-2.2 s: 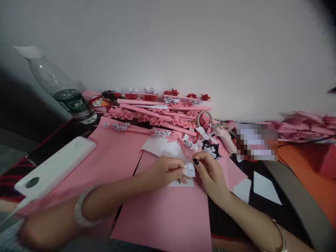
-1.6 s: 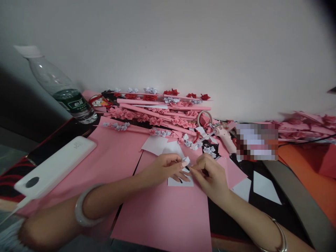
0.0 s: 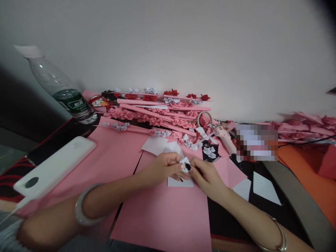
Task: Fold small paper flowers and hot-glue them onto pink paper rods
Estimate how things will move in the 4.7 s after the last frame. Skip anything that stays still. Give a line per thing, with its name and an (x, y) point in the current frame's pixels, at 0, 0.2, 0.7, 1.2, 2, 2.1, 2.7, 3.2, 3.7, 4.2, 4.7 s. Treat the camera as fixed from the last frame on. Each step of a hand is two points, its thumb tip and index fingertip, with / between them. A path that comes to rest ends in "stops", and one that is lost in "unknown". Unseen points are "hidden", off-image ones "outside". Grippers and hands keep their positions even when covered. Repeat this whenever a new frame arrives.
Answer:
left hand: (189, 166)/(182, 169) (188, 165)/(183, 169) (189, 170)/(180, 171) (190, 173)/(188, 172) (183, 161)/(182, 165) (183, 162)/(182, 166) (183, 163)/(181, 168) (185, 166)/(183, 172) stops
right hand: (189, 167)/(196, 176) (190, 166)/(194, 176) (190, 167)/(195, 176) (196, 161)/(196, 168) (196, 163)/(197, 171) (195, 163)/(197, 171) (193, 163)/(196, 171) (190, 170)/(187, 173) (189, 166)/(188, 171) stops

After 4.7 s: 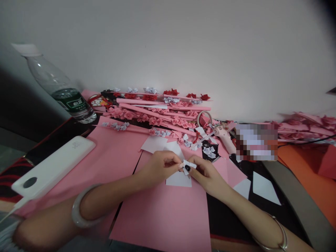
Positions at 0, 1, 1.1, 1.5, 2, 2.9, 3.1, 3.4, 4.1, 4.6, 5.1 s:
small folded white paper flower: (187, 167) (186, 172) (186, 172) (186, 171) (184, 168) (180, 162) (180, 163) (180, 163) (181, 167) (182, 167) (183, 177)
left hand: (183, 166)/(183, 171) (187, 171)/(180, 180) (187, 170)/(179, 180) (183, 163)/(176, 178) (183, 163)/(178, 174) (184, 166)/(183, 171) (183, 167)/(183, 171) (185, 168)/(183, 173) (189, 171)/(186, 177) (190, 172)/(187, 176) (185, 185)/(185, 189)
right hand: (187, 167)/(187, 172) (184, 173)/(185, 179) (184, 173)/(185, 178) (186, 171)/(187, 176) (189, 165)/(192, 176) (194, 164)/(186, 161) (193, 164)/(186, 161) (193, 166)/(184, 163) (193, 172)/(184, 173) (197, 168)/(189, 176) (186, 176)/(191, 185)

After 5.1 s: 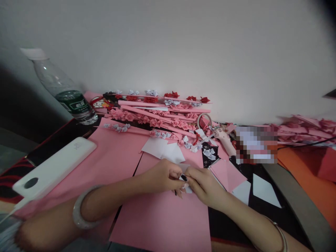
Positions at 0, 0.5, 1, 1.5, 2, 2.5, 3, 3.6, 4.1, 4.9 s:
small folded white paper flower: (184, 178) (183, 171) (187, 163) (184, 162) (180, 161) (181, 164) (181, 165) (180, 165) (181, 161) (186, 171)
left hand: (186, 187)/(185, 190) (179, 177)/(174, 180) (183, 167)/(181, 166) unknown
right hand: (187, 178)/(191, 186) (189, 175)/(191, 180) (193, 166)/(190, 176) (196, 165)/(190, 156) (193, 170)/(183, 158) (193, 167)/(183, 163) (192, 169)/(184, 169) (191, 173)/(182, 170) (196, 167)/(188, 169) (195, 168)/(195, 177)

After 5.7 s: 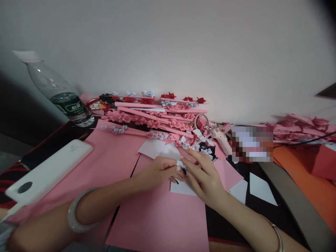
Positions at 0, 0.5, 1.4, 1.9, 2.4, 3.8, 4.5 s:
left hand: (183, 168)/(186, 176) (186, 175)/(190, 183) (188, 171)/(189, 180) (185, 169)/(186, 180) (187, 176)/(192, 185) (185, 170)/(192, 177) (187, 174)/(193, 182)
right hand: (190, 171)/(181, 159) (186, 168)/(183, 167) (194, 165)/(186, 153) (193, 169)/(183, 157) (187, 170)/(184, 171) (191, 173)/(180, 160) (191, 174)/(180, 166)

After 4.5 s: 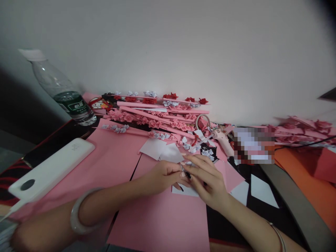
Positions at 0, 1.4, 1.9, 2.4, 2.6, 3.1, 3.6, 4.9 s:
small folded white paper flower: (185, 169) (186, 180) (188, 178) (185, 173) (182, 174) (182, 169) (179, 166) (182, 172)
left hand: (189, 174)/(194, 183) (185, 183)/(182, 197) (186, 178)/(181, 195) (186, 177)/(186, 180) (185, 179)/(186, 178) (185, 173)/(184, 175) (182, 169)/(181, 173) (185, 180)/(183, 183)
right hand: (192, 174)/(182, 166) (185, 176)/(187, 181) (188, 168)/(190, 176) (188, 169)/(197, 179) (186, 171)/(194, 180) (189, 169)/(192, 177) (192, 171)/(184, 165) (184, 176)/(186, 180)

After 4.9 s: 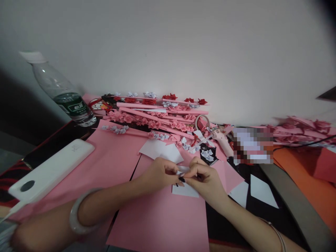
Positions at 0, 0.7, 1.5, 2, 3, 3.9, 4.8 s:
small folded white paper flower: (182, 172) (181, 172) (182, 173) (183, 172) (183, 177) (182, 163) (186, 167)
left hand: (184, 180)/(183, 184) (183, 179)/(184, 182) (189, 176)/(185, 181) (188, 176)/(188, 179) (182, 181)/(183, 186) (182, 164)/(181, 166) (181, 161)/(183, 167)
right hand: (183, 176)/(185, 181) (185, 173)/(183, 173) (197, 169)/(183, 173) (200, 170)/(184, 172) (187, 175)/(191, 186) (191, 166)/(189, 163) (189, 165)/(189, 167)

